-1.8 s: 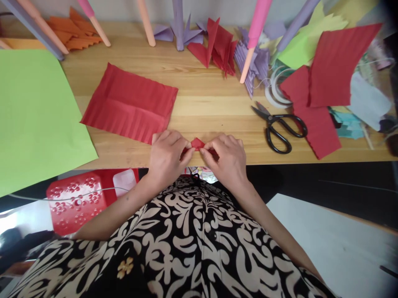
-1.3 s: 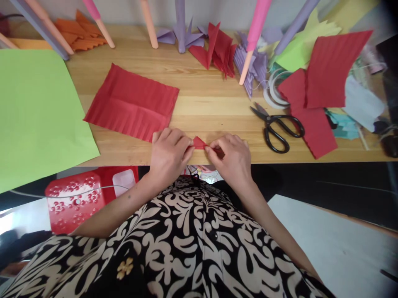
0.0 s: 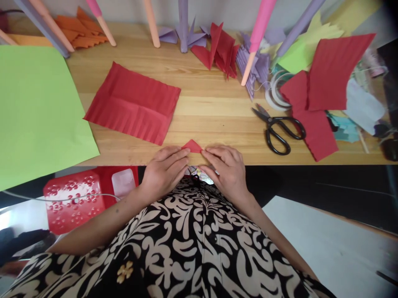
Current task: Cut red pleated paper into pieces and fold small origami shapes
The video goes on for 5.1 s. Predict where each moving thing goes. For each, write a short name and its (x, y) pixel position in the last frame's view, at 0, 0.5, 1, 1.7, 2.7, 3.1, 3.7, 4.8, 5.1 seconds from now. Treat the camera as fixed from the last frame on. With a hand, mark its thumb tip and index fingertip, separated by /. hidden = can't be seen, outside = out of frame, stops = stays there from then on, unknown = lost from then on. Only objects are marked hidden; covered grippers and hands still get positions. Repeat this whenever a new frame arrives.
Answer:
small folded red paper triangle: (193, 147) (195, 160) (201, 161) (197, 149) (198, 149) (198, 149) (196, 150) (199, 82) (200, 93)
left hand: (186, 166)/(192, 162) (190, 164)/(189, 165) (198, 158)/(195, 164) (194, 142)/(197, 147) (183, 150)/(190, 145) (183, 149)/(189, 146) (191, 148)/(193, 142) (197, 76)/(191, 83) (204, 84)/(196, 90)
right hand: (201, 166)/(200, 154) (205, 165)/(205, 167) (209, 159)/(208, 162) (207, 146)/(202, 147) (218, 154)/(208, 147) (213, 147)/(207, 142) (200, 148)/(203, 150) (222, 73)/(214, 79) (204, 90)/(200, 96)

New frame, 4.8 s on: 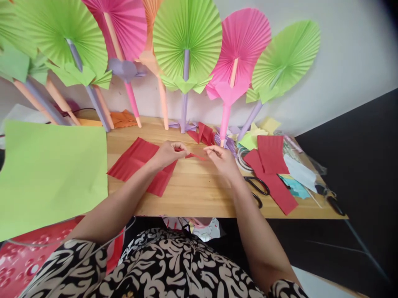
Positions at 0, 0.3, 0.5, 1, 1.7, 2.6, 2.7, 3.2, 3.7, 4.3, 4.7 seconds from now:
left hand: (190, 153)/(186, 155) (194, 157)/(189, 158) (194, 155)/(188, 156) (196, 149)/(191, 156) (190, 147)/(181, 154) (181, 136)/(179, 143) (183, 136)/(183, 139) (189, 144)/(184, 149) (197, 156)/(191, 165) (195, 150)/(195, 148) (195, 151)/(194, 149)
right hand: (205, 152)/(200, 153) (194, 159)/(192, 162) (197, 160)/(195, 163) (201, 154)/(200, 157) (202, 152)/(199, 156) (196, 160)/(199, 167) (197, 158)/(199, 166) (195, 162)/(193, 166) (197, 159)/(190, 155) (198, 158)/(192, 156) (192, 162)/(190, 160)

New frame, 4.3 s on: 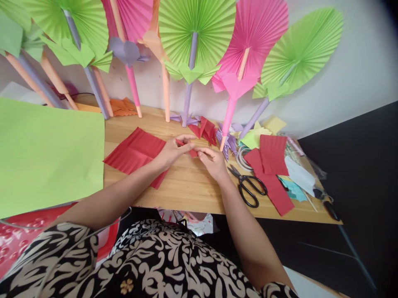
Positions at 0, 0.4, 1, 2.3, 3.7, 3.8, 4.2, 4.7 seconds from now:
small folded red paper triangle: (193, 152) (189, 155) (191, 146) (188, 143) (203, 146) (203, 146) (201, 149) (213, 147)
left hand: (196, 144)/(196, 141) (196, 145)/(195, 143) (195, 144)/(186, 150) (190, 140)/(181, 146) (201, 154)/(197, 154) (200, 154)/(195, 157) (200, 157)/(193, 159) (196, 151)/(194, 154)
right hand: (198, 152)/(192, 150) (192, 156)/(190, 154) (198, 153)/(197, 156) (203, 150)/(200, 154) (199, 151)/(201, 155) (198, 150)/(202, 155) (202, 149)/(205, 154) (226, 138)/(228, 144)

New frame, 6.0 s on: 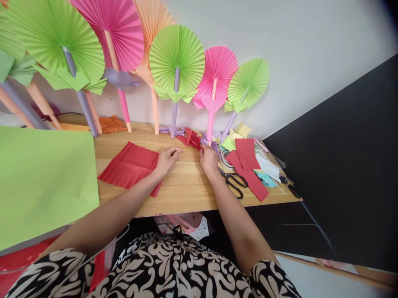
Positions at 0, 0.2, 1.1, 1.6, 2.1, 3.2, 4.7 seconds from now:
small folded red paper triangle: (200, 148) (201, 150) (186, 155) (189, 154) (189, 156) (191, 157) (194, 161)
small folded red paper triangle: (198, 144) (199, 147) (188, 155) (190, 156) (197, 154) (191, 159) (193, 160)
left hand: (181, 151)/(182, 154) (182, 150)/(182, 153) (188, 153)/(182, 162) (189, 154)/(184, 162) (189, 155)/(184, 163) (195, 161)/(187, 162) (193, 158)/(185, 162)
right hand: (202, 150)/(199, 148) (204, 149)/(203, 150) (189, 159)/(188, 161) (191, 159)/(190, 162) (200, 156)/(198, 157) (192, 163)/(191, 166) (191, 163)/(189, 168)

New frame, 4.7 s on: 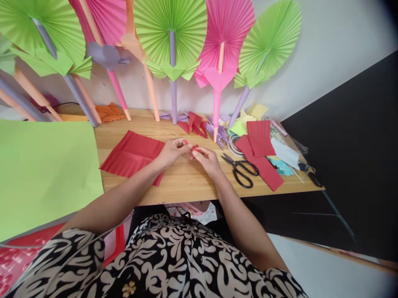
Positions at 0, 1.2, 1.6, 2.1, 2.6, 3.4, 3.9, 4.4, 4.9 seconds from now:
small folded red paper triangle: (193, 150) (189, 146) (189, 146) (195, 140) (181, 136) (183, 137) (187, 147) (186, 141) (178, 132)
small folded red paper triangle: (195, 148) (194, 141) (198, 131) (196, 130) hidden hidden hidden hidden hidden
left hand: (195, 146)/(187, 150) (180, 133)/(179, 136) (175, 131)/(178, 133) (178, 133)/(181, 135) (184, 133)/(186, 135) (186, 136)/(181, 143) (191, 140)/(186, 148) (185, 136)/(178, 142) (173, 126)/(168, 135)
right hand: (193, 151)/(192, 157) (198, 147)/(194, 149) (205, 134)/(201, 129) (203, 143)/(201, 144) (190, 138)/(191, 143) (187, 143)/(189, 149) (186, 146)/(188, 150) (188, 147)/(189, 151) (192, 142)/(189, 145)

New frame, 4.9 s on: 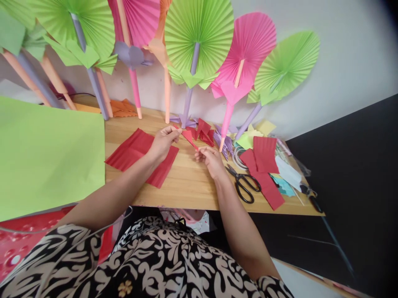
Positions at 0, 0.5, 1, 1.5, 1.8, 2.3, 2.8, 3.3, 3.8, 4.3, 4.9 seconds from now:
small folded red paper triangle: (188, 137) (193, 145) (207, 139) (196, 143) stops
black scissors: (243, 181) (243, 181) (243, 181) (243, 181) (243, 181) (243, 181) (242, 180) (232, 197) (219, 222) (203, 235) (207, 227)
left hand: (184, 131)/(177, 138) (193, 138)/(183, 145) (184, 133)/(183, 140) (178, 130)/(179, 137) (179, 134)/(181, 139) (183, 139)/(184, 143) (184, 140)/(185, 145) (189, 142)/(187, 148) (204, 204)/(200, 206) (181, 203)/(177, 212) (184, 202)/(181, 209)
right hand: (199, 148)/(196, 151) (193, 151)/(193, 155) (213, 137)/(210, 136) (208, 178)/(202, 172) (206, 184)/(198, 179) (207, 186)/(200, 181) (246, 190)/(244, 178) (238, 208)/(239, 191) (227, 234)/(222, 218) (215, 244)/(201, 233) (219, 236)/(209, 224)

